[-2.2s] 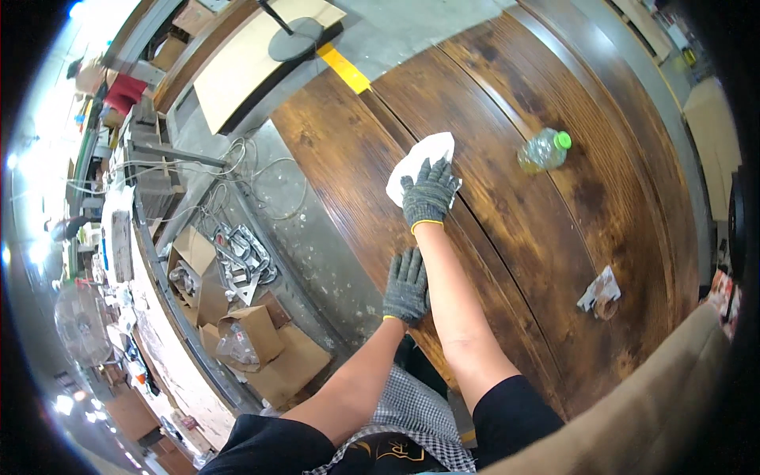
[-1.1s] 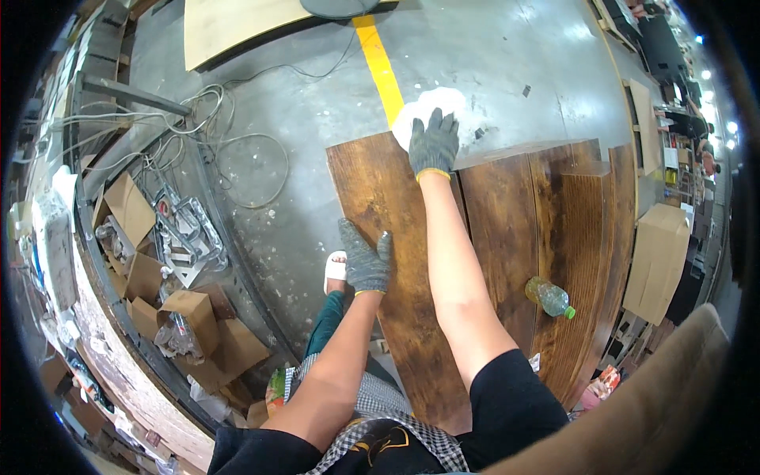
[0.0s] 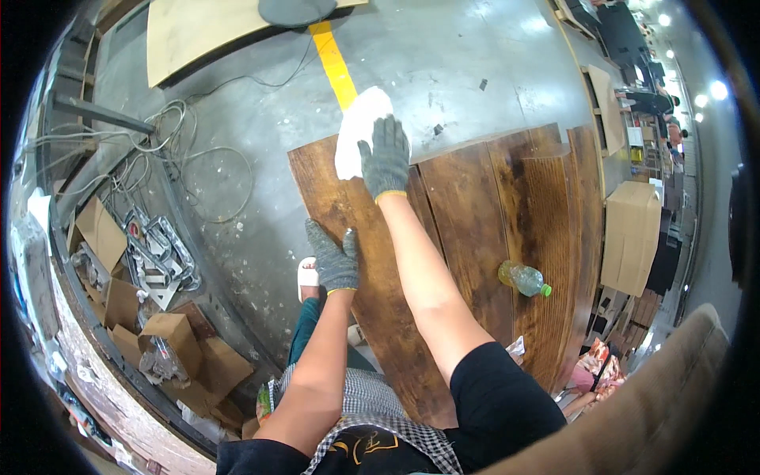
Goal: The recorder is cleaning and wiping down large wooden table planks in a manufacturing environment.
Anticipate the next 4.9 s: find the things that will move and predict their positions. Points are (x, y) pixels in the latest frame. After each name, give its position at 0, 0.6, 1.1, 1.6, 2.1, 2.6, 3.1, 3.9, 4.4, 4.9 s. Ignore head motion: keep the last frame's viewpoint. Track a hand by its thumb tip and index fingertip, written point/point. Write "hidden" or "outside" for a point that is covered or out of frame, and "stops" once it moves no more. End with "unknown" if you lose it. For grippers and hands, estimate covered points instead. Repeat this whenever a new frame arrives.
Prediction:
white wiping cloth: (366, 131) (436, 336) (418, 345) (386, 382) (446, 385) (451, 368) (466, 404) (468, 438) (470, 436) (459, 460)
long dark wooden plank: (386, 303) (407, 331) (397, 345) (403, 358) (431, 387) (426, 364) (432, 360) (427, 382) (422, 379) (418, 399)
left hand: (349, 233)/(309, 224) (329, 281)/(315, 270) (349, 332)/(355, 330) (356, 340)/(359, 337) (432, 371)/(436, 352) (430, 341)/(436, 339) (431, 323)/(441, 319) (442, 365)/(450, 353) (446, 377)/(453, 366) (436, 380)/(441, 369)
right hand: (356, 148)/(376, 125) (421, 339)/(443, 328) (405, 353)/(426, 342) (386, 393)/(390, 381) (448, 399)/(453, 385) (451, 378)/(453, 372) (467, 406)/(468, 404) (469, 435)/(476, 440) (473, 437)/(471, 435) (464, 456)/(462, 456)

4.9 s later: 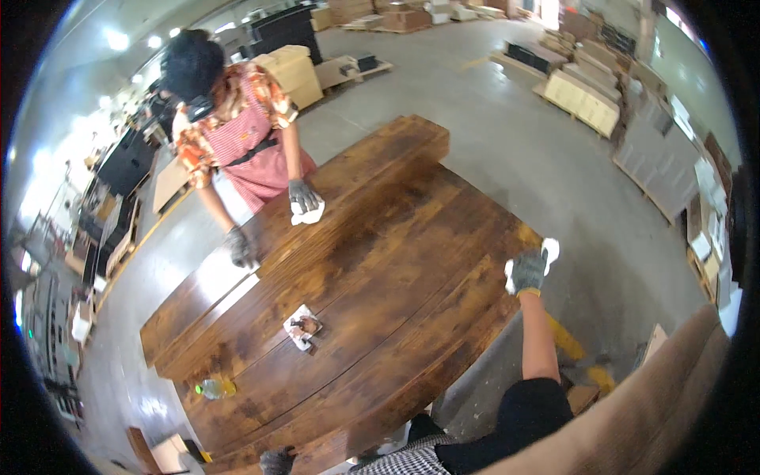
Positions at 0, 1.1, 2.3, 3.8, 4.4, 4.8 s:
white wiping cloth: (530, 265) (347, 420) (281, 451) outside outside (203, 402)
long dark wooden plank: (422, 382) (299, 454) outside outside outside (309, 465)
left hand: (297, 456)/(292, 448) (238, 469)/(241, 468) outside outside outside outside
right hand: (517, 263)/(521, 261) (342, 432)/(338, 417) (278, 455)/(275, 442) outside outside/(239, 472) (191, 390)/(192, 376)

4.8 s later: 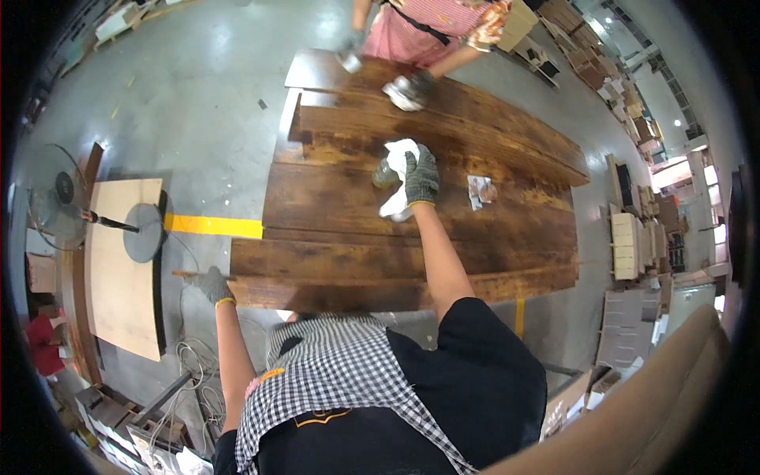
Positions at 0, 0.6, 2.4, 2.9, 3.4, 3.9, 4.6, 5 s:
white wiping cloth: (400, 173) (386, 167) (280, 265) (295, 273) (190, 279) (263, 275) (208, 270) (280, 269)
long dark wooden plank: (398, 293) (371, 296) (354, 295) (329, 290) (328, 283) (328, 291) (330, 291) (357, 287)
clear plastic bottle with green cap: (387, 173) (377, 173) (361, 203) stops
left hand: (210, 265)/(197, 272) (188, 278)/(185, 281) (214, 275)/(185, 287) (174, 275)/(183, 263) (204, 270)/(208, 265) (195, 266)/(209, 263) (196, 263)/(207, 255) (190, 265)/(201, 268)
right hand: (407, 154)/(419, 145) (369, 164)/(377, 151) (289, 282)/(282, 250) (317, 285)/(294, 271) (202, 294)/(187, 287) (281, 287)/(260, 275) (221, 280)/(205, 264) (297, 286)/(279, 272)

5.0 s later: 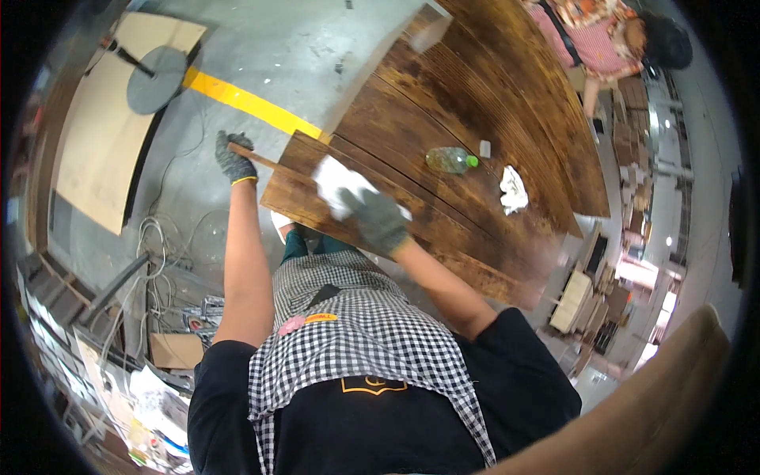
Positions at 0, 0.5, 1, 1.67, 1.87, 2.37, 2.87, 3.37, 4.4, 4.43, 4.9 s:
white wiping cloth: (344, 188) (351, 198) (379, 208) (494, 293) (476, 305) (435, 295) (424, 288) (434, 286) (488, 294) (481, 283) (466, 279)
long dark wooden plank: (410, 243) (413, 245) (416, 265) (399, 252) (398, 252) (424, 261) (423, 250) (439, 245) (436, 261) (435, 252) (434, 269)
left hand: (219, 132)/(233, 141) (191, 139)/(202, 149) (203, 132)/(209, 140) (189, 162)/(194, 175) (192, 169)/(199, 172) (202, 174)/(212, 163) (224, 145)/(228, 143) (223, 106)/(224, 104) (231, 126)/(240, 130) (227, 125)/(236, 130) (212, 140)/(225, 145)
right hand: (354, 216)/(344, 191) (343, 214)/(342, 198) (367, 222)/(368, 208) (473, 297)/(485, 292) (474, 295)/(470, 283) (440, 294)/(440, 295) (433, 287)/(427, 289) (445, 284)/(435, 271) (491, 291)/(480, 286) (486, 288)/(480, 287) (481, 275)/(487, 285)

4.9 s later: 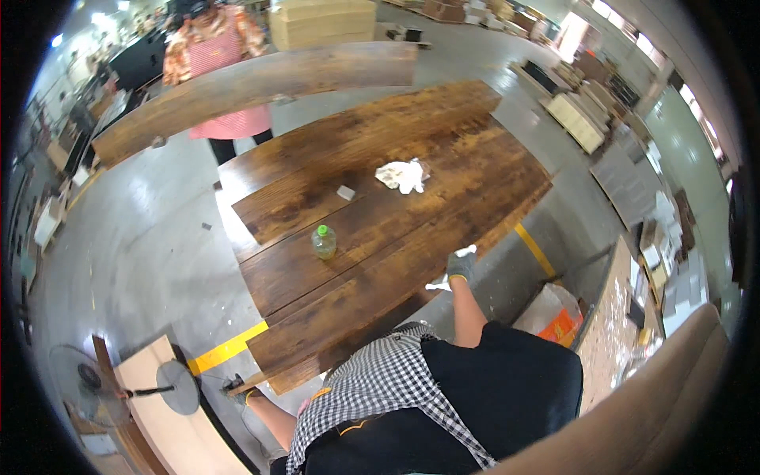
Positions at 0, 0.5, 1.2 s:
white wiping cloth: (451, 268) (456, 256) (249, 354)
long dark wooden plank: (410, 303) (380, 327) (360, 334)
left hand: (220, 389)/(229, 385) (226, 377)/(237, 374) (231, 354)/(241, 352)
right hand: (453, 253)/(471, 248) (450, 248)/(458, 237) (248, 366)/(234, 363)

